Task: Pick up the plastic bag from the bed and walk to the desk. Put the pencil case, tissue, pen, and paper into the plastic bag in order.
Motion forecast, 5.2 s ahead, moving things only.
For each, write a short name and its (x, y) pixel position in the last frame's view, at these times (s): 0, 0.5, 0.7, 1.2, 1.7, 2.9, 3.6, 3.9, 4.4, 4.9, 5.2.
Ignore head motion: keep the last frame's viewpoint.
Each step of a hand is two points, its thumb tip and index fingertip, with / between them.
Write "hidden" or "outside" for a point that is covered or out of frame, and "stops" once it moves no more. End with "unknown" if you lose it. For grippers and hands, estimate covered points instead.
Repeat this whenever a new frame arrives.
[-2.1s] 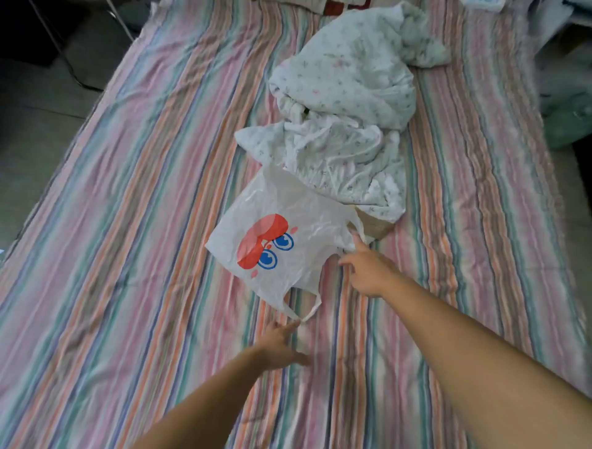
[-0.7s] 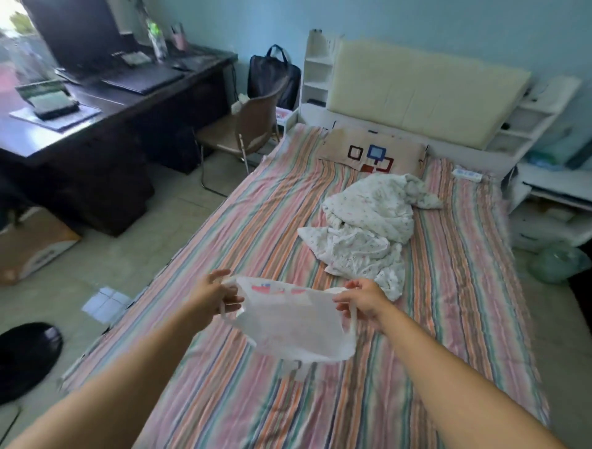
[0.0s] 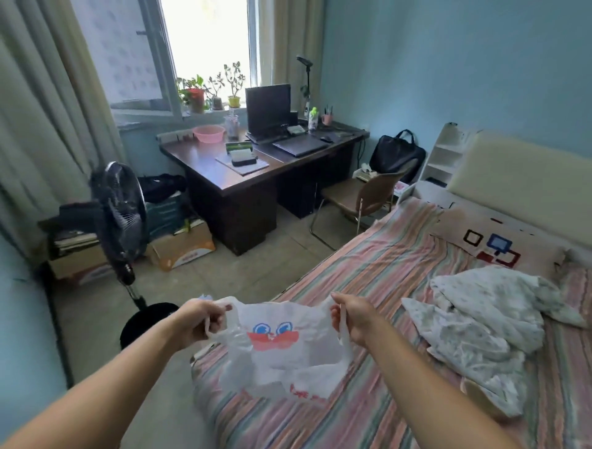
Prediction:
white plastic bag with cartoon face: (282, 350) (227, 283) (218, 268) (203, 225) (191, 197) (219, 163) (211, 140) (206, 137) (211, 131) (206, 120) (205, 118)
left hand: (224, 312)/(233, 311) (173, 247)/(171, 256) (164, 228)/(164, 235) (164, 195)/(170, 198) (163, 164)/(168, 168) (188, 137)/(193, 139) (200, 112)/(200, 117) (196, 114)/(197, 118) (190, 110)/(193, 114) (182, 104)/(186, 107) (184, 104)/(189, 106)
right hand: (330, 297)/(329, 302) (268, 238)/(265, 246) (260, 220)/(254, 227) (231, 190)/(225, 191) (215, 172)/(209, 170) (235, 131)/(229, 132) (224, 126)/(223, 129) (223, 122)/(225, 130) (225, 114)/(226, 115) (213, 96)/(213, 98) (211, 96)/(210, 98)

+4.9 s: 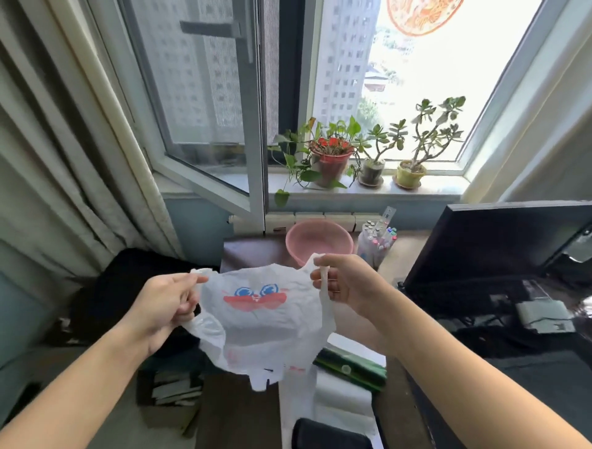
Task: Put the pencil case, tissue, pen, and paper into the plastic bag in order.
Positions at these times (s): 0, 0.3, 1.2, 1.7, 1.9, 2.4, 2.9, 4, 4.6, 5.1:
white plastic bag with cartoon face: (262, 319) (275, 287) (288, 292) (285, 289) (278, 277) (277, 290) (270, 307) (267, 286) (266, 306) (269, 314)
green tissue pack: (352, 362) (352, 362) (347, 365) (350, 351) (372, 304) (322, 216) (267, 290) (255, 323) stops
left hand: (194, 275)/(209, 280) (215, 261)/(229, 267) (227, 266)/(239, 266) (224, 266)/(235, 266) (225, 265)/(236, 265) (226, 267)/(238, 266) (220, 274)/(230, 271) (216, 274)/(230, 270) (219, 288)/(233, 283) (223, 295)/(235, 291)
right hand: (312, 261)/(310, 265) (315, 243)/(311, 248) (332, 365)/(342, 341) (345, 363)/(351, 336) (366, 321)/(377, 305) (314, 234)/(316, 202) (273, 313)/(275, 277) (250, 312)/(249, 289) (353, 312)/(363, 312) (346, 402)/(332, 371)

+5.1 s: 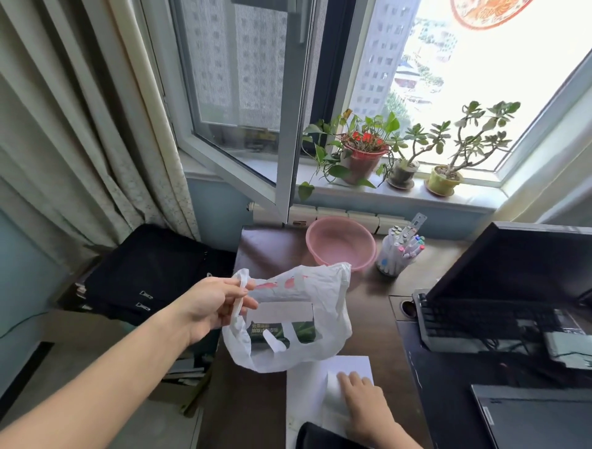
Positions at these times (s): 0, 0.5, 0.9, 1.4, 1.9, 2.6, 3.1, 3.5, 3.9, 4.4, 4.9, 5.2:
white plastic bag with cartoon face: (291, 317) (290, 316) (258, 313) (289, 331) (292, 304) (292, 322) (295, 330) (296, 332) (294, 331) (288, 325) (287, 322) (292, 325)
white toilet paper roll: (344, 396) (351, 385) (312, 305) (280, 274) (270, 341) (273, 345) stops
clear plastic ruler: hidden hidden (320, 424) (320, 424) (320, 424) (320, 424) (320, 424) (321, 426) (328, 415) (283, 340) (268, 328) (256, 323)
left hand: (246, 291)/(258, 288) (241, 294)/(252, 291) (237, 292)/(249, 290) (231, 291)/(245, 289) (236, 293)/(251, 289) (241, 294)/(253, 286) (248, 307)/(257, 296) (244, 312)/(258, 304) (238, 307)/(252, 300) (235, 308)/(248, 301) (228, 309)/(238, 306) (233, 310)/(244, 307)
right hand: (357, 414)/(344, 378) (362, 417)/(343, 381) (305, 355)/(300, 304) (276, 291)/(280, 268) (273, 343)/(277, 328) (262, 302)/(271, 304) (347, 409)/(338, 408) (344, 420)/(343, 413) (349, 424)/(337, 422) (300, 354)/(298, 355) (297, 330)/(288, 327) (287, 327)/(283, 314)

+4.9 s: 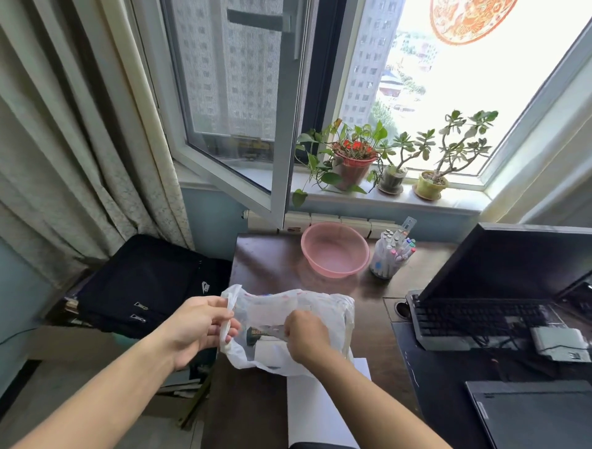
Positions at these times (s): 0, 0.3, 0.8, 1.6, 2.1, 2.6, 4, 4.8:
white plastic bag with cartoon face: (289, 326) (294, 328) (293, 327) (295, 341) (294, 341) (283, 354) (290, 327) (296, 342)
black zippered pencil case: (322, 446) hidden hidden outside (303, 428) (277, 292) (273, 335) (275, 333)
clear plastic ruler: (273, 331) (260, 328) hidden hidden hidden hidden hidden hidden
left hand: (231, 315)/(240, 311) (236, 316)/(246, 312) (236, 313)/(244, 307) (242, 330)/(251, 326) (242, 330)/(250, 327) (234, 323)/(243, 321) (239, 313)/(247, 307) (257, 326)/(261, 320)
right hand: (298, 334)/(289, 331) (286, 332)/(282, 319) (279, 328)/(273, 325) outside outside/(313, 419) (276, 331)/(275, 285) (282, 351)/(274, 322) outside

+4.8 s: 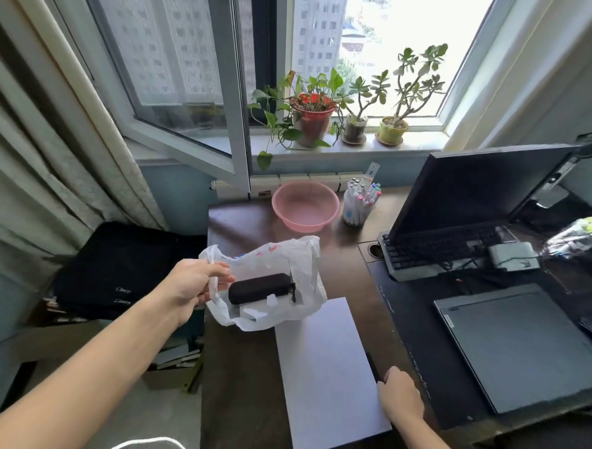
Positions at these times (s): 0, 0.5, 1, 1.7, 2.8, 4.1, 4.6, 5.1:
white plastic bag with cartoon face: (268, 282) (267, 282) (259, 272) (261, 267) (272, 292) (266, 294) (270, 288) (275, 288)
black pen: (374, 369) (328, 276) (283, 270) (241, 264) hidden hidden hidden hidden
white paper pad with pink binding: (330, 375) (330, 375) (330, 375) (330, 375) (327, 377) (350, 372) (331, 355) (340, 359)
left hand: (228, 273)/(232, 268) (220, 266)/(224, 267) (205, 262)/(213, 266) (207, 253)/(219, 257) (223, 279)/(238, 276) (216, 280)/(230, 274) (217, 269)/(230, 264) (216, 269)/(229, 264)
right hand: (383, 380)/(386, 380) (331, 291)/(332, 287) (264, 284)/(268, 278) (261, 266)/(261, 251) (343, 417)/(391, 411) (411, 361)/(440, 337) (384, 364)/(379, 361) (410, 382)/(404, 380)

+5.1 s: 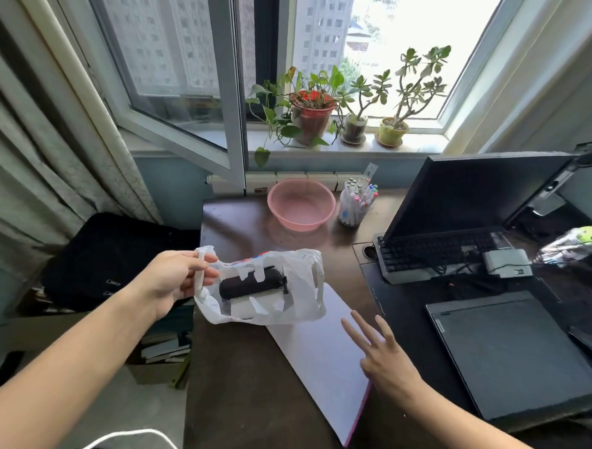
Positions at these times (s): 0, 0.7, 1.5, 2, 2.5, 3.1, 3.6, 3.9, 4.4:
white plastic bag with cartoon face: (264, 287) (265, 291) (267, 288) (268, 288) (266, 288) (267, 288) (265, 288) (263, 288) (197, 251)
white paper pad with pink binding: (328, 361) (351, 422) (345, 418) (340, 427) (341, 425) (341, 425) (341, 423) (331, 405) (326, 237)
left hand: (204, 266)/(218, 261) (212, 269)/(225, 264) (215, 262)/(229, 259) (219, 263)/(229, 256) (217, 264)/(228, 257) (216, 265)/(227, 257) (216, 266)/(226, 257) (210, 259)/(222, 255) (194, 264)/(199, 266)
right hand: (397, 386)/(391, 385) (367, 420)/(367, 418) (349, 402)/(346, 374) (346, 419)/(343, 389) (343, 431)/(336, 386) (342, 433)/(337, 390) (345, 436)/(347, 411) (339, 408)/(338, 391) (388, 237)/(378, 208)

